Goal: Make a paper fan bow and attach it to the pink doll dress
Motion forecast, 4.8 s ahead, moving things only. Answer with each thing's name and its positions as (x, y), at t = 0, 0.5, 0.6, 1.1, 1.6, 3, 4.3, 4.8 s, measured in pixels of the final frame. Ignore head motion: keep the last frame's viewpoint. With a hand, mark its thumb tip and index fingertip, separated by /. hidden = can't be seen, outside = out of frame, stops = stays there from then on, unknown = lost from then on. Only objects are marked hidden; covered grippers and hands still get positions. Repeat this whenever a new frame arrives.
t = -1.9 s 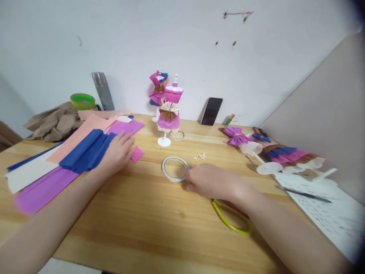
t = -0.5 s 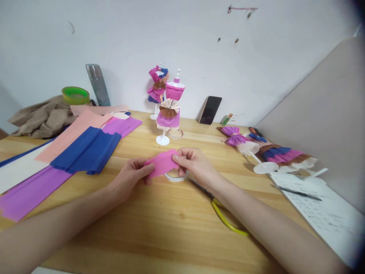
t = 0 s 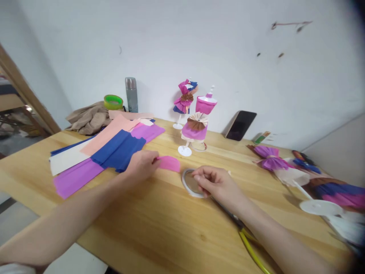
small pink paper strip: (168, 164) (148, 152) stops
large peach crepe paper sheet: (108, 134) (108, 134) (108, 134) (108, 134) (114, 126) (149, 145) (191, 193) (184, 210)
folded blue crepe paper: (118, 150) (118, 150) (118, 150) (109, 149) (120, 147) stops
left hand: (158, 158)/(152, 165) (140, 150)/(135, 148) (139, 150)/(136, 145) (145, 150)/(141, 140) (106, 129)/(102, 132) (141, 141)/(145, 136) (190, 175)/(190, 175) (187, 195)/(195, 179)
right hand: (191, 177)/(196, 183) (192, 204)/(195, 213) (198, 217)/(202, 228) (197, 229)/(200, 232) (196, 227)/(199, 229) (189, 224)/(195, 226) (189, 217)/(178, 205) (196, 169)/(192, 173)

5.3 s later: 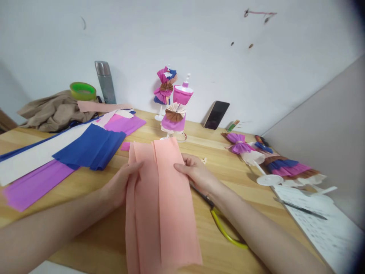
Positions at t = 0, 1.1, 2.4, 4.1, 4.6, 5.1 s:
large peach crepe paper sheet: (160, 202) (149, 206) (157, 183) (124, 173) (131, 176) (141, 180)
white tape roll: hidden hidden hidden (174, 173) (194, 171) (195, 174)
left hand: (148, 162)/(157, 163) (123, 137)/(108, 118) unknown
right hand: (172, 166)/(170, 164) (168, 170)/(174, 173) (187, 163)/(182, 146) (183, 184)/(179, 184) (210, 186)/(208, 187) (183, 198)/(186, 202)

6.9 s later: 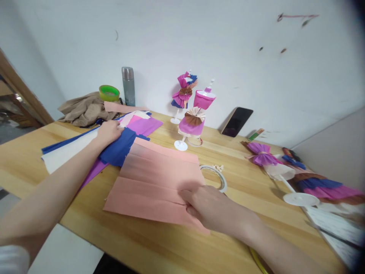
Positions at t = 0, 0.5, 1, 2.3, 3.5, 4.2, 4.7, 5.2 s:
large peach crepe paper sheet: (157, 183) (157, 183) (157, 183) (122, 134) (128, 134) stops
wide pink crepe paper piece: hidden hidden (122, 102) (118, 105) (183, 170) (166, 138) (106, 103) (134, 118)
pale pink paper strip: (127, 119) (112, 128) (95, 137) (68, 156) (160, 191) (167, 171) (110, 125) (91, 125)
right hand: (195, 206)/(195, 210) (193, 206)/(192, 210) (190, 204)/(190, 209) (173, 202)/(174, 207) (186, 169)/(188, 173) (177, 181)/(182, 183) (180, 189)/(174, 192) (180, 185)/(174, 183)

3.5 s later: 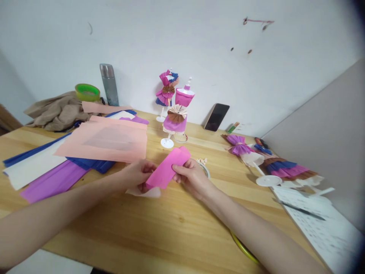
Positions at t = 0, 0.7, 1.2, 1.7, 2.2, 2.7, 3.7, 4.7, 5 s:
wide pink crepe paper piece: (168, 168) (149, 138) (82, 104) (115, 119) (173, 153) (174, 155) (170, 147) (168, 143) (169, 143)
pale pink paper strip: (145, 193) (152, 171) (89, 129) (65, 130) stops
left hand: (160, 177)/(160, 175) (145, 149)/(139, 157) (80, 119)/(79, 120) (104, 113)/(103, 109) (172, 160)/(168, 164) (178, 145)/(181, 148) unknown
right hand: (170, 167)/(173, 170) (163, 180)/(168, 181) (167, 187)/(160, 191) (166, 183)/(160, 182) (188, 148)/(179, 139) (174, 153)/(175, 148) (178, 143)/(179, 141) (181, 142)/(180, 138) (181, 141)/(182, 139)

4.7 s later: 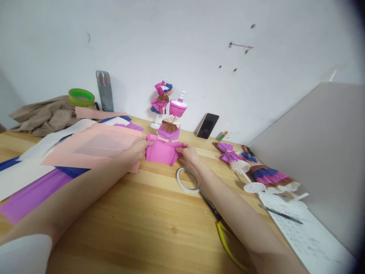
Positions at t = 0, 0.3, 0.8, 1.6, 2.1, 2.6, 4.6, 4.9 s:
large peach crepe paper sheet: (97, 146) (97, 146) (97, 146) (97, 146) (104, 150) (108, 138) (166, 191) (165, 236)
wide pink crepe paper piece: (163, 151) (163, 151) (163, 151) (164, 153) (155, 187) (151, 216) hidden hidden
left hand: (158, 141)/(155, 137) (158, 141)/(155, 137) (157, 141)/(155, 137) (155, 139)/(152, 140) (128, 128)/(128, 125) (117, 115)/(118, 115) (163, 133)/(150, 129) (159, 156)/(150, 155)
right hand: (175, 150)/(174, 146) (175, 149)/(176, 147) (176, 150)/(177, 146) (176, 155)/(176, 152) (170, 175)/(167, 173) (161, 185)/(159, 184) unknown

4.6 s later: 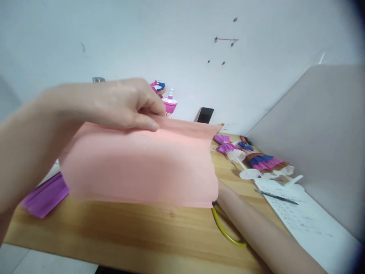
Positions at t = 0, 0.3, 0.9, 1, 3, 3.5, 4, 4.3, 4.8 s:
large peach crepe paper sheet: (143, 164) (143, 197) (153, 212) (155, 212) hidden (125, 184) (125, 186) (125, 180) (126, 180)
left hand: (150, 128)/(140, 125) (153, 149)/(144, 149) (156, 162)/(151, 156) (153, 162)/(148, 155) unknown

